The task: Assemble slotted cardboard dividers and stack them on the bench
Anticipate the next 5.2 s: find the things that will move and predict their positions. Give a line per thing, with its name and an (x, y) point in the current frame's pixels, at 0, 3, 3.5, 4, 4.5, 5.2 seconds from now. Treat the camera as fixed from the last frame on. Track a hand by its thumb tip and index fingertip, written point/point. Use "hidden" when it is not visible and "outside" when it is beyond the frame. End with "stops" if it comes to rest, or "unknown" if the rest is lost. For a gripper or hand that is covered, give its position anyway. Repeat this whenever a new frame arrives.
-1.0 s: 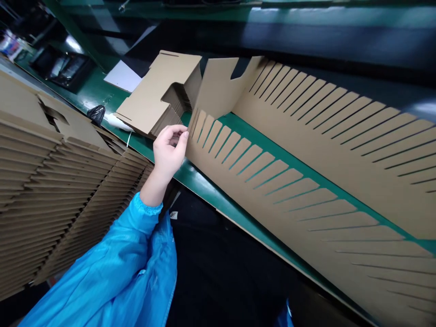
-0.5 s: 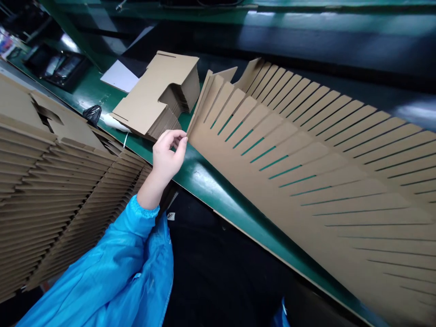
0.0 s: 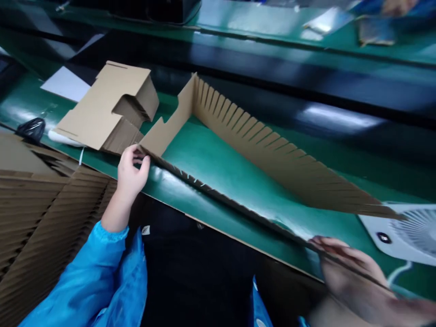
long slotted cardboard strip: (252, 216) (241, 224) (241, 224) (243, 221) (266, 239) (258, 227)
right hand: (428, 295)/(334, 246) outside outside outside outside outside

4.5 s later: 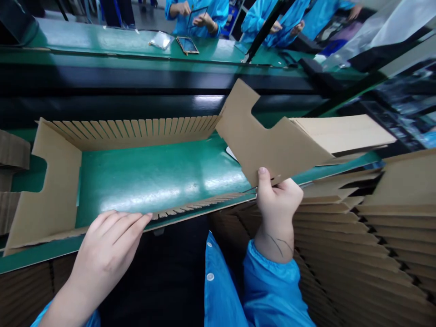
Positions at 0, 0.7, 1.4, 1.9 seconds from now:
notched cardboard end panel: (266, 147) (258, 151) (242, 155) (242, 153)
right hand: (261, 169)/(260, 178) (259, 172)/(257, 186) (261, 174)/(272, 159) (261, 172)/(272, 156)

